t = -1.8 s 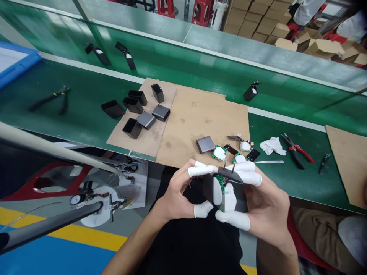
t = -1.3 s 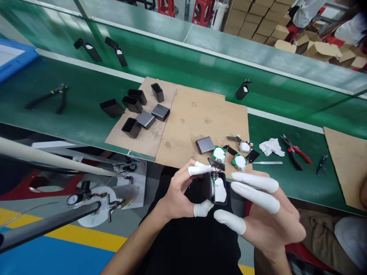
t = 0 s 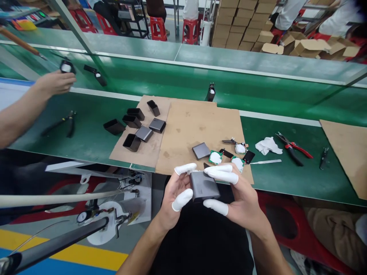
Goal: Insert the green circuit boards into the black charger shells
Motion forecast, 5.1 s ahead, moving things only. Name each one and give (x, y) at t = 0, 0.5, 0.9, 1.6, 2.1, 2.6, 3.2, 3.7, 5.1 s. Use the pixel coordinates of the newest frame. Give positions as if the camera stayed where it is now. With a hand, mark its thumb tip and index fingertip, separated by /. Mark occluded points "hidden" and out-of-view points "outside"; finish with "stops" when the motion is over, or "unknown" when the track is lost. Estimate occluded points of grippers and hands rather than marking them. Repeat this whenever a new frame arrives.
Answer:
black charger shell: (204, 186) (202, 178) (197, 175) (174, 157) (178, 159) (177, 160) (195, 158) (192, 160) (173, 158)
left hand: (194, 195)/(194, 168) (193, 182)/(193, 168) (194, 182)/(193, 169) (176, 168)/(172, 157) (159, 163)/(153, 155) (157, 153)/(154, 149) (157, 152)/(155, 148) (157, 153)/(155, 149) (156, 155)/(156, 152)
right hand: (206, 202)/(210, 177) (217, 183)/(217, 173) (207, 173)/(204, 164) (178, 168)/(179, 152) (180, 167)/(174, 159) (178, 169)/(173, 160) (204, 158)/(201, 151) (197, 164)/(197, 155) (176, 165)/(173, 153)

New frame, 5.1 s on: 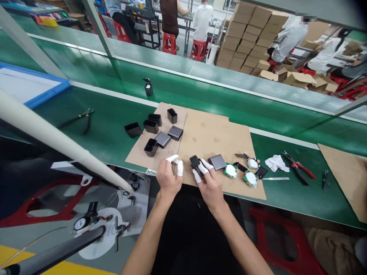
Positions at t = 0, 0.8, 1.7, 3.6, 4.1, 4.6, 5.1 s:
black charger shell: (196, 166) (195, 166) (232, 176) (264, 98) (247, 102) stops
black charger shell: (218, 162) (218, 162) (218, 162) (218, 162) (218, 162) (218, 162) (207, 156)
right hand: (197, 173)/(197, 161) (196, 176)/(193, 167) (238, 178)/(230, 171) (267, 91)/(267, 91) unknown

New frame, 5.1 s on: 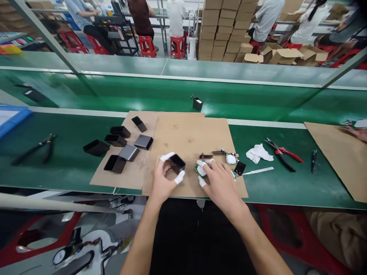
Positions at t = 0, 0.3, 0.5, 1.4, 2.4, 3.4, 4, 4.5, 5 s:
black charger shell: (177, 163) (175, 165) (175, 165) (196, 202) (196, 212) (202, 228) (210, 222) (208, 219) (203, 217)
green circuit board with plug cap: (201, 170) (198, 169) (197, 166) (211, 191) (214, 191) (246, 212) (239, 224) (230, 238) (218, 231)
left hand: (183, 170)/(175, 155) (180, 172)/(172, 156) (179, 170)/(171, 155) (207, 226)/(192, 184) (204, 245)/(181, 194) outside/(197, 208) (220, 261)/(207, 201) (218, 251)/(208, 199) (217, 246)/(208, 201)
right hand: (206, 176)/(200, 165) (196, 175)/(200, 159) (193, 171)/(196, 160) (216, 187)/(210, 171) (226, 190)/(220, 185) (236, 228)/(256, 199) unknown

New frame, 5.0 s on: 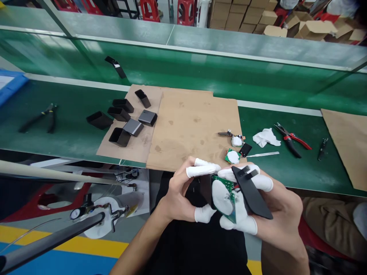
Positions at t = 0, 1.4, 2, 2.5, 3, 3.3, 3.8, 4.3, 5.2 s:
black charger shell: (205, 189) (207, 189) (216, 192) (215, 189) (204, 183) (206, 176) (213, 170) (210, 174) (193, 156)
green circuit board with plug cap: (224, 198) (218, 192) (219, 191) (218, 187) (202, 165) hidden hidden hidden hidden
left hand: (219, 212)/(216, 171) (221, 219)/(214, 170) (218, 240)/(211, 172) (219, 231)/(210, 171) (192, 174)/(202, 162) (191, 166)/(199, 160) (213, 178)/(202, 167) (210, 188)/(195, 169) (187, 166)/(194, 152)
right hand: (222, 213)/(237, 197) (216, 207)/(228, 182) (212, 201)/(228, 173) (217, 205)/(219, 194) (210, 192)/(223, 178) (209, 191)/(224, 172) (222, 172)/(224, 159) (223, 166)/(215, 160) (191, 162)/(193, 146)

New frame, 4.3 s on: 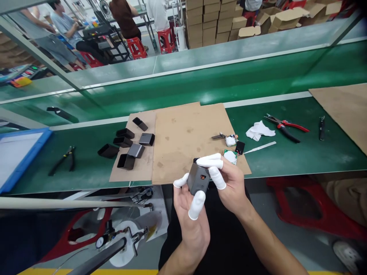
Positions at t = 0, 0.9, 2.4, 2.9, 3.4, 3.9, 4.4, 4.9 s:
black charger shell: (198, 179) (189, 165) (188, 164) (186, 164) (185, 165) (199, 160) (208, 160) (188, 168)
left hand: (198, 191)/(187, 177) (187, 175)/(188, 161) (165, 161)/(164, 158) (165, 161)/(164, 159) (163, 162)/(164, 160) (164, 162)/(164, 159) (165, 163)/(165, 160) (195, 174)/(184, 160)
right hand: (207, 169)/(199, 165) (189, 170)/(186, 157) (194, 171)/(187, 164) (192, 172)/(183, 165) (191, 174)/(185, 169) (205, 162)/(201, 155) (214, 162)/(202, 155) (193, 179)/(197, 166)

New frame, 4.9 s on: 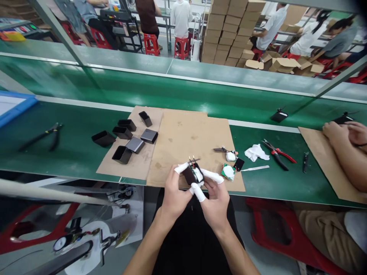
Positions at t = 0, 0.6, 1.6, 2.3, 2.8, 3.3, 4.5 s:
black charger shell: (193, 174) (184, 172) (197, 185) (199, 187) (200, 186) (193, 187) (178, 159)
green circuit board with plug cap: (197, 174) (182, 165) (206, 185) (208, 187) (209, 187) (202, 186) (201, 159)
red and black pliers: (278, 153) (278, 151) (237, 193) (236, 196) (234, 192) (227, 190) (273, 162)
left hand: (197, 182)/(190, 166) (188, 170)/(182, 163) (194, 189)/(203, 174) (193, 187)/(206, 176) (199, 191)/(206, 177) (190, 192)/(195, 176) (185, 165)/(174, 154)
right hand: (196, 186)/(203, 174) (278, 158)/(282, 159) (249, 209)/(239, 203) (239, 205)/(231, 194) (239, 198)/(229, 194) (233, 195)/(223, 191) (276, 164)/(283, 175)

